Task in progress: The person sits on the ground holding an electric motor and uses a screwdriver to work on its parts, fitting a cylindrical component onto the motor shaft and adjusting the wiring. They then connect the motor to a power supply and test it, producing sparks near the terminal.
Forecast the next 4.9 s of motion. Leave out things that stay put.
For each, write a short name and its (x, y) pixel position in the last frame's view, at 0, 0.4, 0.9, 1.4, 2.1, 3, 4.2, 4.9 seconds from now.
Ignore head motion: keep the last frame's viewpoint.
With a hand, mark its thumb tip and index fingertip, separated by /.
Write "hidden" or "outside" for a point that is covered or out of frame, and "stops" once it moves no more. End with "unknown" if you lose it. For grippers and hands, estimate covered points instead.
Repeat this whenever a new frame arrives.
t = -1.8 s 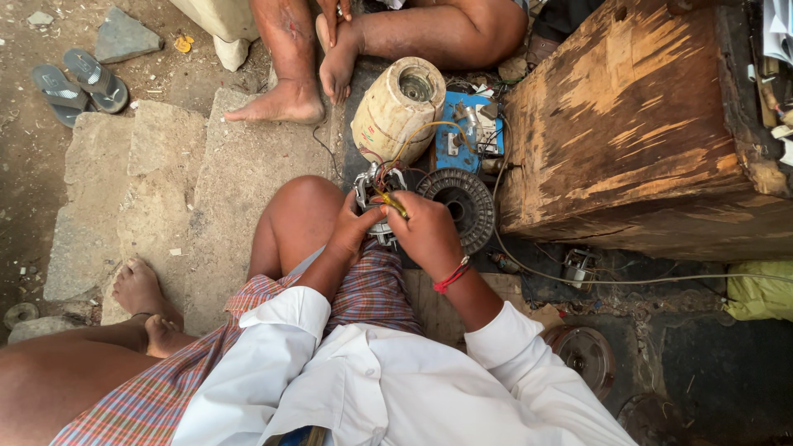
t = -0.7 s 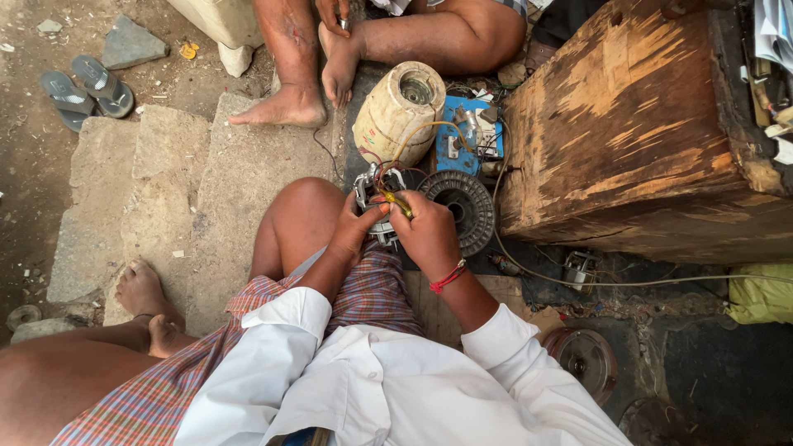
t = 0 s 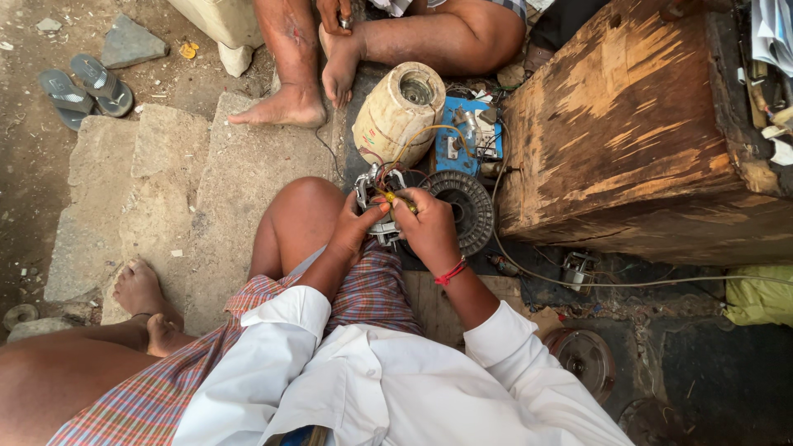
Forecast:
yellow screwdriver: (395, 199) (399, 195) (398, 193) (398, 192) (400, 198) (429, 195) (403, 208) (477, 215)
left hand: (385, 207)/(374, 188) (384, 207)/(375, 190) (383, 207)/(373, 190) (382, 207)/(372, 190) (383, 208)/(374, 191) (385, 209)/(377, 190) (371, 214)/(368, 196) (368, 215)/(362, 193)
right hand: (396, 201)/(393, 198) (406, 195)/(400, 195) (406, 191)/(400, 193) (407, 188)/(401, 189) (403, 202)/(403, 196) (443, 199)/(438, 195) (396, 219)/(402, 205) (479, 229)/(480, 214)

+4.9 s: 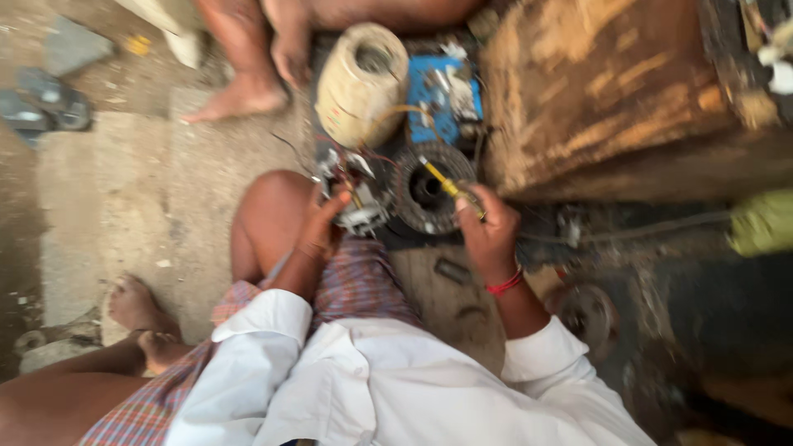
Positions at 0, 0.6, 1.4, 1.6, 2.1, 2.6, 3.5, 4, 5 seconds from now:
metal electric motor with wires: (354, 195) (342, 198) (359, 197) (359, 195) (322, 215) (307, 228) (302, 229) (301, 225) (278, 212)
yellow screwdriver: (450, 187) (493, 266) (487, 275) stops
cream plastic housing cover: (369, 64) (369, 64) (369, 64) (369, 64) (367, 66) (366, 67) (444, 46) (459, 130) (421, 60)
left hand: (345, 197)/(337, 174) (332, 202)/(332, 177) (356, 201)/(350, 181) (348, 200)/(351, 176) (311, 228)/(308, 196) (298, 239)/(295, 210) (291, 237)/(296, 215) (286, 233)/(290, 205) (263, 221)/(267, 194)
right hand: (459, 199)/(459, 183) (496, 278)/(503, 263) (512, 212)/(515, 202) (497, 159)/(501, 147) (374, 86)/(405, 19) (370, 86)/(406, 16) (491, 46)/(503, 15) (491, 137)/(513, 92) (488, 33)/(477, 23)

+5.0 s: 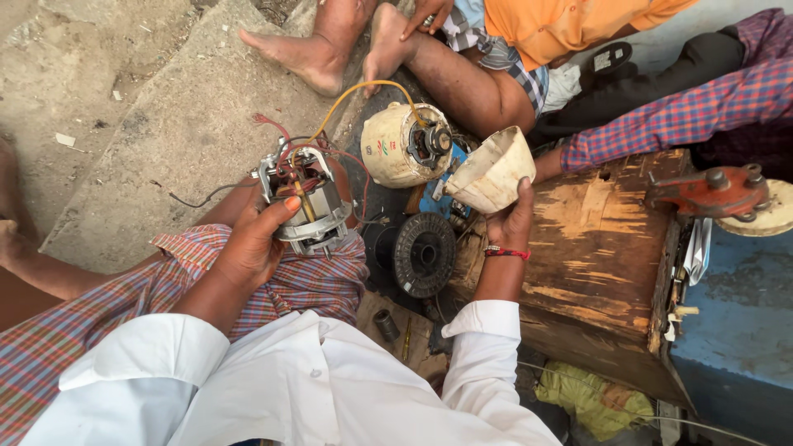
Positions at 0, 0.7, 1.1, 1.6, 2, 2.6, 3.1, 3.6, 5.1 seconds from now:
cream plastic housing cover: (492, 171) (487, 156) (463, 141) (469, 136) (482, 157) (427, 257) stops
right hand: (528, 181)/(514, 162) (498, 161)/(525, 153) (458, 141)/(509, 124) (467, 132)/(512, 122) (489, 161)/(524, 150) (415, 268)/(464, 233) (425, 259)/(469, 235) (438, 160)/(464, 133) (420, 155)/(447, 117)

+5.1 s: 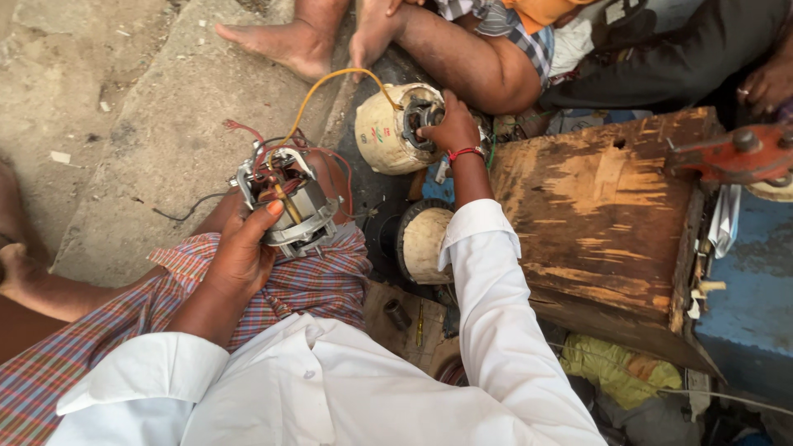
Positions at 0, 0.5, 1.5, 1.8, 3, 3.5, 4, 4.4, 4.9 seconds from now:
cream plastic housing cover: (428, 245) (428, 245) (463, 219) (458, 124) (427, 112) (427, 111) (437, 115) stops
left hand: (276, 204)/(280, 177) (272, 209)/(276, 179) (272, 208)/(274, 173) (275, 202)/(278, 170) (276, 199)/(279, 170) (277, 200)/(281, 174) (280, 196)/(284, 170) (289, 207)/(282, 167) (300, 213)/(286, 177)
right hand: (421, 135)/(448, 92) (446, 230)/(488, 187) (448, 232)/(502, 190) (444, 132)/(500, 80) (415, 119)/(458, 72) (414, 112)/(459, 76) (416, 169)/(422, 151) (381, 198)/(379, 174) (385, 206)/(385, 183)

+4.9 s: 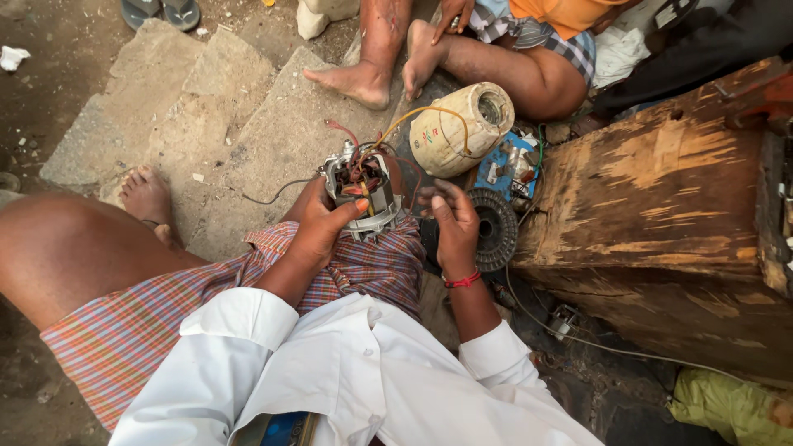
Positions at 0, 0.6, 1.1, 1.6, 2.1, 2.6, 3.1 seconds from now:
metal electric motor with wires: (362, 190) (356, 163) (410, 160) (404, 164) (398, 161) (390, 162) (388, 164)
left hand: (362, 203)/(352, 177) (352, 166)/(342, 150) (413, 169)/(398, 141) (402, 170)/(393, 148) (394, 165)/(385, 142) (385, 164)/(382, 143) (384, 167)/(381, 148)
right hand: (437, 200)/(437, 182) (391, 228)/(400, 210) (439, 215)/(443, 209) (430, 218)/(437, 210) (440, 212)/(435, 201) (427, 216)/(430, 212) (419, 217)/(428, 209)

